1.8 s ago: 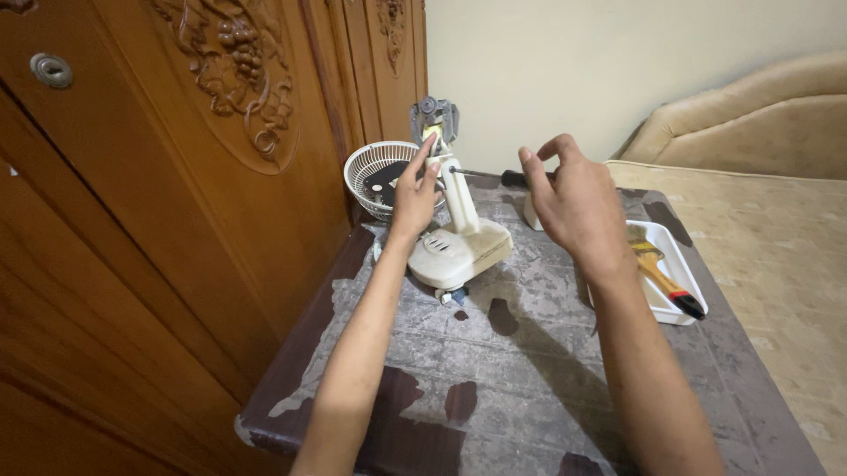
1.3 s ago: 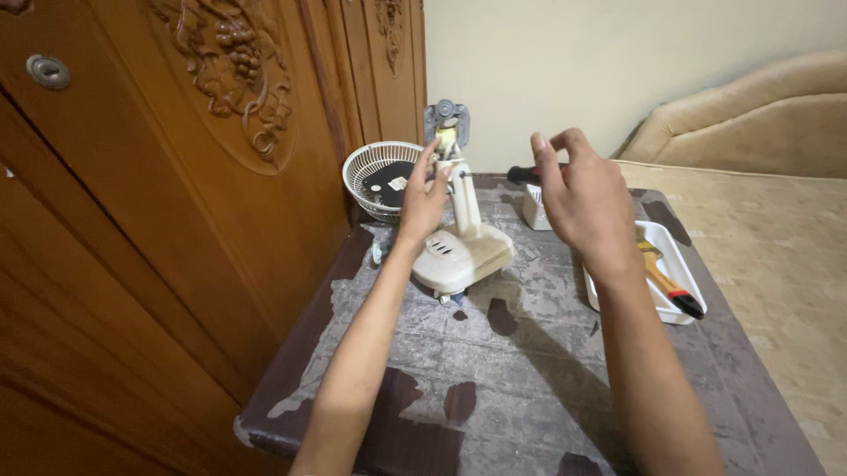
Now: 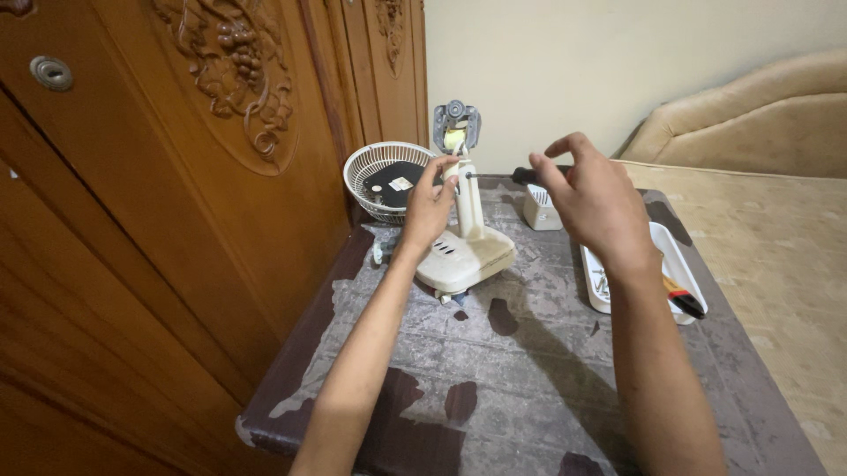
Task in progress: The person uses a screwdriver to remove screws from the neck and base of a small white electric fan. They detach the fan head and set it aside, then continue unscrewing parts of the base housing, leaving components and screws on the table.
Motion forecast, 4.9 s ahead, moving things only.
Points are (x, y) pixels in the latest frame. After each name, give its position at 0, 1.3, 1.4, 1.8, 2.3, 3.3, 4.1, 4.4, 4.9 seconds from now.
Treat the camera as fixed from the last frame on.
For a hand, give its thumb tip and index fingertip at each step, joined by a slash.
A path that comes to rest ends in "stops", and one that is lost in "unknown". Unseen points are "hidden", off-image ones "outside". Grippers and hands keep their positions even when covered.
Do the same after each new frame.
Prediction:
right hand: (538, 164)/(559, 161) (532, 182)/(555, 139) (532, 174)/(556, 133) (534, 181)/(560, 140) (523, 176)/(546, 138) (523, 182)/(543, 164) (534, 152)/(562, 159) (535, 175)/(558, 143) (544, 172)/(568, 131)

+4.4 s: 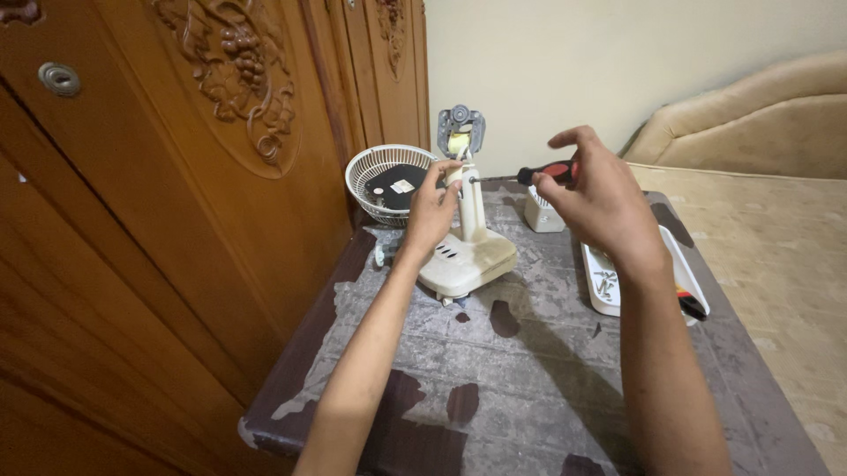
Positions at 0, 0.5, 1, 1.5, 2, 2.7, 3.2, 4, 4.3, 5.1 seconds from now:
left hand: (459, 184)/(460, 165) (460, 182)/(460, 162) (458, 185)/(459, 168) (456, 185)/(457, 167) (457, 185)/(457, 168) (459, 183)/(458, 165) (458, 183)/(459, 165) (470, 194)/(456, 162) stops
right hand: (534, 176)/(557, 145) (544, 174)/(567, 133) (537, 149)/(579, 136) (543, 153)/(580, 139) (548, 177)/(575, 135) (526, 192)/(537, 163) (535, 182)/(551, 178) (532, 196)/(543, 185) (524, 186)/(540, 179) (531, 200)/(528, 182)

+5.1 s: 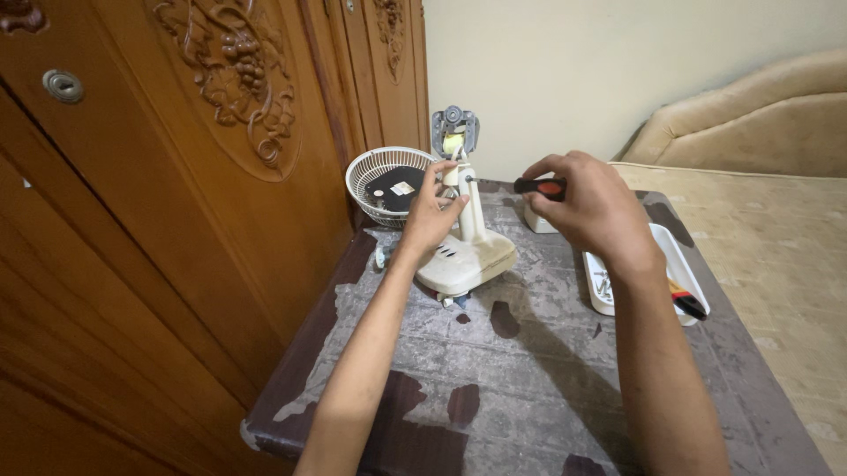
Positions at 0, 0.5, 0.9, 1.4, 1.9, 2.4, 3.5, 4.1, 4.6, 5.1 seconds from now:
right hand: (530, 200)/(527, 182) (535, 173)/(545, 176) (531, 205)/(529, 178) (533, 175)/(539, 170) (534, 178)/(551, 184) (533, 187)/(539, 184) (533, 167)/(561, 162) (542, 154)/(558, 161) (538, 187)/(557, 141) (541, 159)/(567, 151)

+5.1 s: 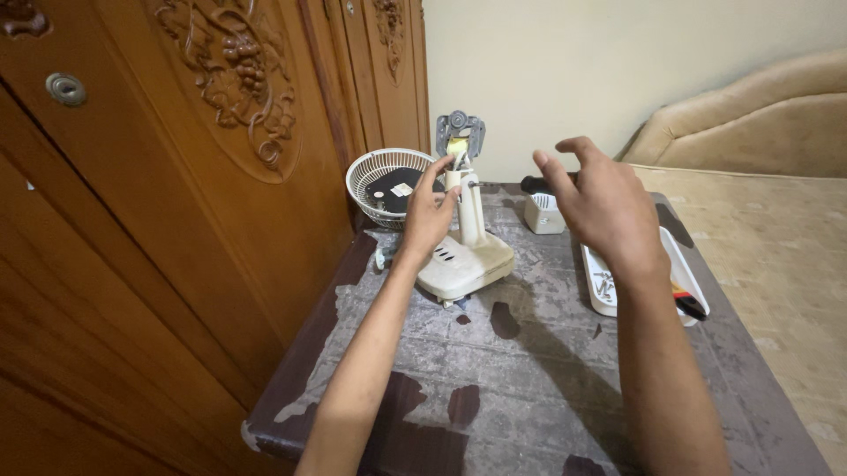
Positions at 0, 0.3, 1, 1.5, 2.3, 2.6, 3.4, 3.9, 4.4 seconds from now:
right hand: (540, 159)/(566, 151) (531, 184)/(552, 137) (537, 188)/(561, 145) (537, 172)/(566, 146) (545, 184)/(569, 141) (549, 171)/(566, 163) (540, 189)/(560, 142) (538, 182)/(571, 143) (527, 198)/(532, 137)

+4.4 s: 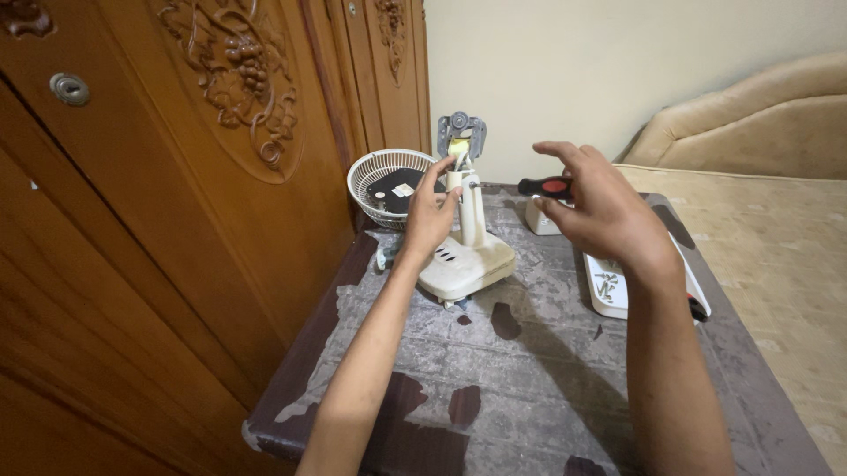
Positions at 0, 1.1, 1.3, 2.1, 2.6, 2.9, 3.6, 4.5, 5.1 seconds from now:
right hand: (528, 200)/(533, 139) (539, 154)/(558, 150) (543, 159)/(556, 148) (542, 150)/(570, 135) (542, 155)/(588, 126) (544, 164)/(570, 137) (536, 167)/(584, 129) (542, 164)/(567, 150) (544, 156)/(562, 155)

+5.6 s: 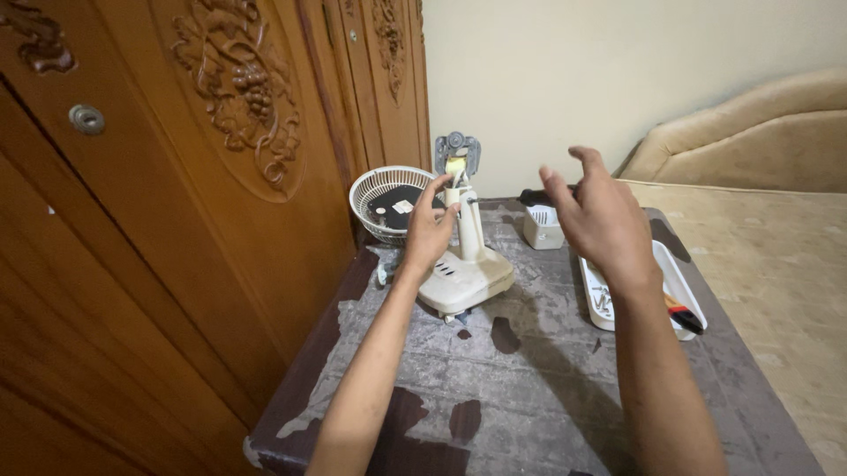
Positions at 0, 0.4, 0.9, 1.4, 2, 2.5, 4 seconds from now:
right hand: (545, 176)/(579, 154) (538, 190)/(572, 145) (549, 196)/(581, 142) (538, 180)/(570, 162) (538, 186)/(566, 164) (543, 177)/(565, 178) (540, 174)/(559, 175)

